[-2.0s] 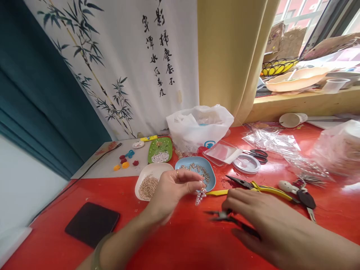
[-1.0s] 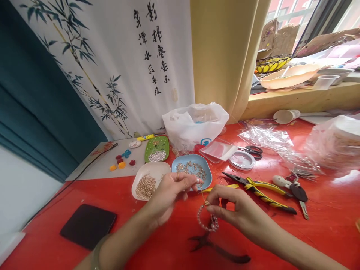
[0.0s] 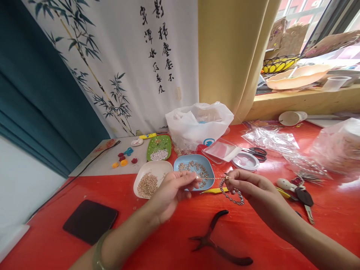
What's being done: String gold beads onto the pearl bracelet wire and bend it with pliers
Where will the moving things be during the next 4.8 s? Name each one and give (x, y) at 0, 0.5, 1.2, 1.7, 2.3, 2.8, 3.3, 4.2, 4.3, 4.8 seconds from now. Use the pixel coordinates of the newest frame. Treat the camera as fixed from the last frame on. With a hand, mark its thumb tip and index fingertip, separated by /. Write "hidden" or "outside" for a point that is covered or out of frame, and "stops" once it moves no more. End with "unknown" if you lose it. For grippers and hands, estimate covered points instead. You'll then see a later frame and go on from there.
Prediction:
pearl bracelet with wire: (231, 191) (233, 189) (224, 189) (216, 188) (207, 196) (196, 190) (211, 205) (218, 206) (219, 206) (207, 191)
black pliers with red accents: (213, 241) (213, 241) (213, 241) (210, 242) (219, 220) (236, 183) (230, 195) (236, 194) (236, 194) (237, 182)
left hand: (197, 173)/(198, 179) (201, 179)/(202, 186) (215, 202)/(211, 197) (206, 185)/(206, 182) (198, 178)/(202, 176) (200, 177)/(195, 171) (213, 196)/(208, 193) (218, 204)/(219, 210) (219, 205)/(217, 211) (211, 187)/(210, 191)
right hand: (228, 180)/(227, 185) (230, 178)/(231, 185) (228, 178)/(227, 177) (219, 266)/(208, 228) (225, 221)/(220, 210) (223, 185)/(225, 180) (217, 201)/(216, 205) (219, 194)/(223, 205) (218, 196)/(223, 207) (226, 181)/(222, 188)

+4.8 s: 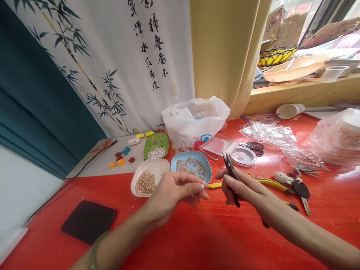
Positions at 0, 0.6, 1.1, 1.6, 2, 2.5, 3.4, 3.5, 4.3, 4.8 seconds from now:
pearl bracelet with wire: (202, 187) (195, 173) (195, 172) (194, 173) (195, 180) (197, 187) (196, 179) (196, 179) (200, 170) (199, 172)
black pliers with red accents: (232, 177) (226, 189) (225, 190) (225, 191) (225, 193) (226, 195) (229, 194) stops
left hand: (206, 184)/(205, 187) (196, 174)/(195, 174) (196, 178)/(199, 175) (194, 179)/(198, 177) (197, 180)/(200, 176) (197, 181)/(202, 179) (201, 184)/(194, 176) (201, 185)/(194, 175) (199, 184)/(201, 172) (197, 181)/(202, 176)
right hand: (222, 177)/(218, 184) (234, 192)/(218, 172) (235, 192)/(221, 182) (235, 192)/(221, 186) (233, 194)/(218, 188) (228, 199)/(223, 206) (232, 198)/(232, 209) (231, 197)/(230, 209) (237, 200)/(221, 202) (236, 198)/(218, 195)

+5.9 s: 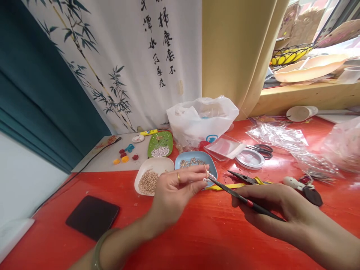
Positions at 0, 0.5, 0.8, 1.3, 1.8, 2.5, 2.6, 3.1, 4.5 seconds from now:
pearl bracelet with wire: (210, 175) (210, 175) (207, 172) (206, 190) (205, 191) (206, 193) (206, 198) (204, 199) (210, 204)
left hand: (206, 182)/(211, 176) (205, 181)/(211, 176) (205, 182)/(210, 177) (207, 182)/(214, 178) (208, 184)/(208, 181) (208, 183)/(208, 179) (208, 183)/(208, 180) (207, 184)/(210, 184) (212, 182)/(208, 184)
right hand: (243, 210)/(236, 211) (242, 213)/(242, 220) (242, 214)/(245, 222) (247, 213)/(232, 202) (245, 212)/(226, 203) (240, 209)/(221, 200) (240, 210)/(221, 200) (246, 214)/(234, 219) (246, 205)/(225, 196)

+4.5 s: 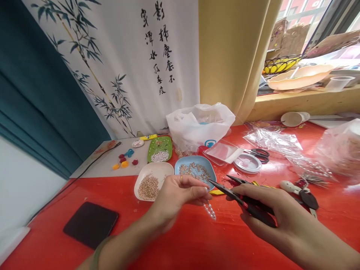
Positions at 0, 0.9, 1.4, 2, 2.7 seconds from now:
pearl bracelet with wire: (209, 208) (205, 202) (207, 200) (202, 177) (204, 181)
black pliers with red accents: (240, 201) (237, 205) (239, 204) (239, 206) (240, 208)
right hand: (243, 209)/(224, 201) (240, 210)/(227, 209) (245, 211)/(232, 215) (246, 211)/(237, 217) (249, 217)/(224, 204)

